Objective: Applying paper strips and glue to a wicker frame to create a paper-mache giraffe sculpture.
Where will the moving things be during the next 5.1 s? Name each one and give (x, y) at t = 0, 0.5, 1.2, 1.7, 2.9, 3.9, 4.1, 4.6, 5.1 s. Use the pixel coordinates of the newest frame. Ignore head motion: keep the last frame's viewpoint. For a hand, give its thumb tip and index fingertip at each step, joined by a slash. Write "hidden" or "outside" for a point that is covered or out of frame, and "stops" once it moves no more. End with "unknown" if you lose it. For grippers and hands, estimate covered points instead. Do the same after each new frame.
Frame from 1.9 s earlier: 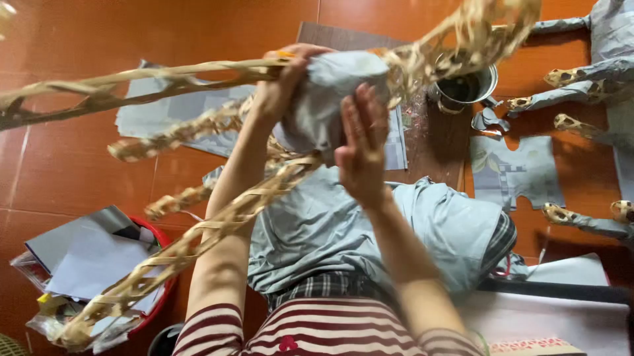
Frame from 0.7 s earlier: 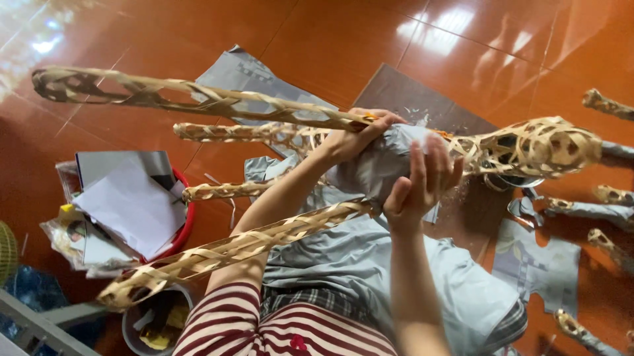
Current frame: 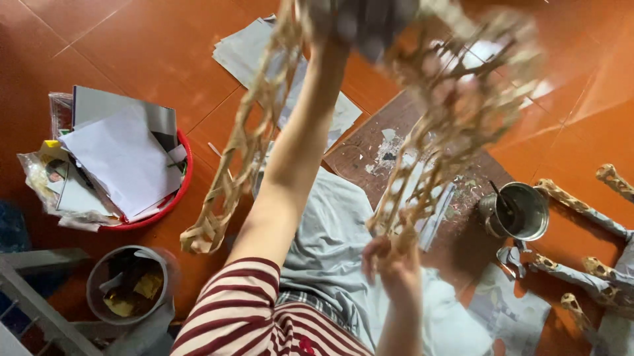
wicker giraffe frame: (396, 64) (370, 137) (369, 85) stops
thin wooden glue brush: (502, 201) (502, 201) (502, 201) hidden (530, 220) (519, 237) (529, 235) (515, 248) (412, 229)
grey patterned paper sheet: (421, 206) (421, 206) (421, 206) (433, 210) (441, 202) (453, 207) (460, 205) (440, 208) (400, 199)
left hand: (318, 65)/(336, 54) (314, 136)/(333, 135) (338, 158)/(348, 162) (389, 215)/(390, 213) (411, 203)/(411, 195) (421, 219)/(411, 218) (429, 223)/(434, 213) (425, 235)/(405, 233) (361, 218)/(353, 196)
right hand: (406, 261)/(389, 220) (421, 246)/(398, 224) (390, 220)/(414, 211) (386, 233)/(397, 223) (505, 254)/(504, 248) (488, 263)/(488, 256) (498, 263)/(497, 253) (483, 285)/(481, 274) (406, 259)/(406, 248)

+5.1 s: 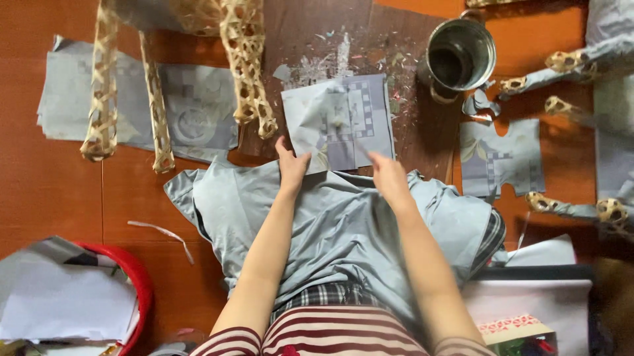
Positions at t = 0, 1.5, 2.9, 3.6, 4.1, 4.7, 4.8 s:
wicker giraffe frame: (178, 15) (178, 15) (178, 15) (178, 15) outside (222, 16) (227, 23)
thin wooden glue brush: (357, 143) (302, 100) (349, 99) (493, 65) stops
grey patterned paper sheet: (322, 127) (315, 110) (319, 115) (312, 95) (377, 168) (312, 142) (306, 126)
left hand: (309, 152)/(286, 136) (303, 139)/(308, 136) (296, 139)/(303, 137) (288, 119)/(299, 119) (236, 84)/(254, 79) (252, 113)/(280, 113) (273, 117)/(283, 108)
right hand: (374, 163)/(368, 152) (327, 131)/(318, 115) (364, 135)/(364, 113) (316, 127)/(314, 125) (329, 208)/(332, 204) (298, 76)/(304, 74) (304, 58)/(311, 57)

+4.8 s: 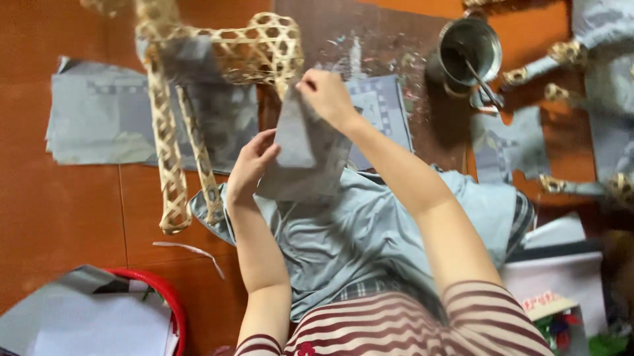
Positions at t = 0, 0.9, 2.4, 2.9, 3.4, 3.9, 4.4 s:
wicker giraffe frame: (218, 54) (225, 63) (210, 69) (224, 71) (226, 72) (226, 72) (220, 70)
grey patterned paper sheet: (305, 148) (298, 111) (291, 95) (304, 115) (306, 118) (305, 114) (295, 110)
left hand: (271, 142)/(278, 132) (262, 111)/(266, 113) (300, 105)/(266, 86) (296, 105)/(304, 100) (289, 102)/(299, 97) (287, 103)/(297, 99) (283, 105)/(306, 114)
right hand: (298, 84)/(304, 84) (301, 34)/(307, 31) (299, 124)/(291, 123) (323, 163)/(326, 145) (328, 114)/(329, 112) (323, 110)/(326, 107) (292, 100)/(297, 100)

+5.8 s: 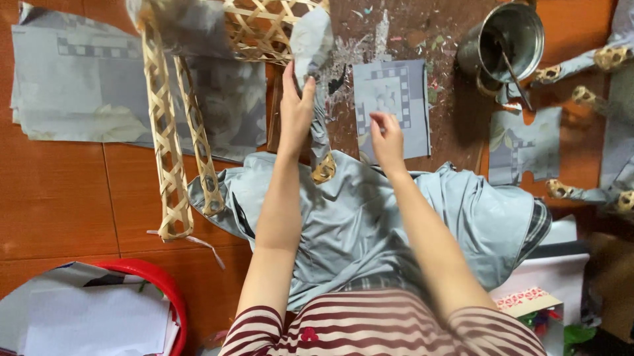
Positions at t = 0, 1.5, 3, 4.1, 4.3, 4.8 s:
wicker giraffe frame: (230, 28) (265, 41) stops
thin wooden glue brush: (513, 74) (513, 74) (423, 115) (381, 103) (377, 95) (398, 113)
grey patterned paper sheet: (314, 79) (328, 84) stops
grey patterned paper sheet: (390, 107) (387, 104) (377, 101) (368, 101) (367, 100) (388, 111)
left hand: (310, 79)/(289, 59) (375, 142)/(355, 122) (356, 138)/(356, 132) (345, 132)/(348, 131) (344, 133)/(346, 133) (364, 147)/(352, 139)
right hand: (373, 120)/(372, 114) (374, 137)/(381, 118) (429, 152)/(426, 134) (382, 134)/(379, 117) (382, 118)/(376, 108) (391, 141)/(395, 122)

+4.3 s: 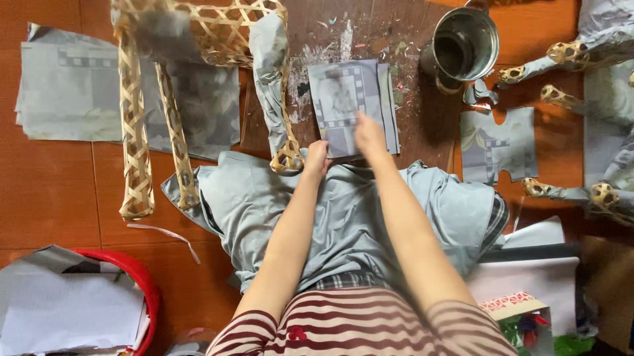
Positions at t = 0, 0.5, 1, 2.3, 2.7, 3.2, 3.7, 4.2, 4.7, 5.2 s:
wicker giraffe frame: (198, 32) (198, 32) (198, 32) (209, 34) (218, 52) (218, 52) (235, 37) outside outside outside
thin wooden glue brush: (349, 99) (349, 106) (304, 123) (365, 132) (477, 82) (478, 89) (479, 97) stops
grey patterned paper sheet: (269, 77) (269, 77) (269, 77) (286, 76) (379, 24) stops
grey patterned paper sheet: (346, 107) (352, 111) (361, 111) (361, 111) (361, 111) (361, 111) (381, 102) (418, 150) (401, 228) (382, 250)
left hand: (328, 141)/(331, 141) (336, 149)/(325, 141) (264, 179)/(267, 175) (257, 70)/(277, 74) (230, 109)/(246, 102) (230, 138)/(236, 133) (156, 160)/(149, 152) (86, 65)/(110, 57) outside (387, 136)/(377, 98)
right hand: (361, 123)/(356, 114) (357, 140)/(361, 122) (320, 152)/(315, 136) (377, 161)/(378, 145) (477, 110)/(485, 90) (342, 162)/(332, 142) (385, 129)/(388, 126) (424, 160)/(426, 154) (426, 241)/(418, 236) (426, 243)/(418, 239)

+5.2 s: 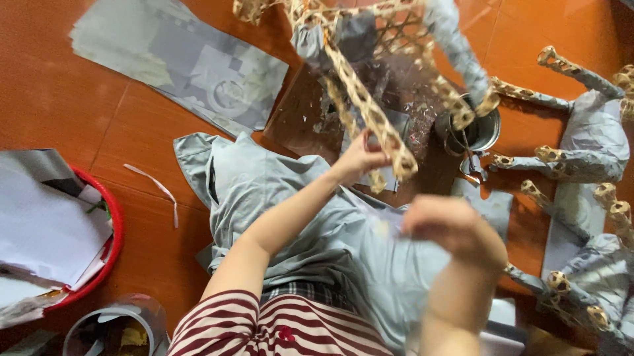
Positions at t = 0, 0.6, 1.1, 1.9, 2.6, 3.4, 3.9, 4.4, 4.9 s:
wicker giraffe frame: (381, 35) (359, 70) (367, 72) (363, 67) (341, 59) (344, 58) (343, 66) (343, 56) (338, 55)
grey patterned paper sheet: (381, 218) (323, 142) (335, 125) (319, 132) (307, 111) (314, 108) (318, 115) (310, 104) (301, 97)
left hand: (387, 157)/(385, 129) (306, 111)/(301, 104) (323, 96)/(323, 75) (319, 90)/(312, 66) (312, 90)/(293, 68) (308, 86)/(291, 67) (303, 85)/(287, 71) (305, 106)/(309, 110) (323, 135)/(329, 135)
right hand: (411, 233)/(406, 226) (316, 80)/(317, 77) (326, 96)/(318, 79) (321, 118)/(325, 105) (312, 140)/(318, 97) (352, 133)/(309, 145) (341, 119)/(327, 115) (315, 116)/(316, 106) (289, 116)/(290, 97)

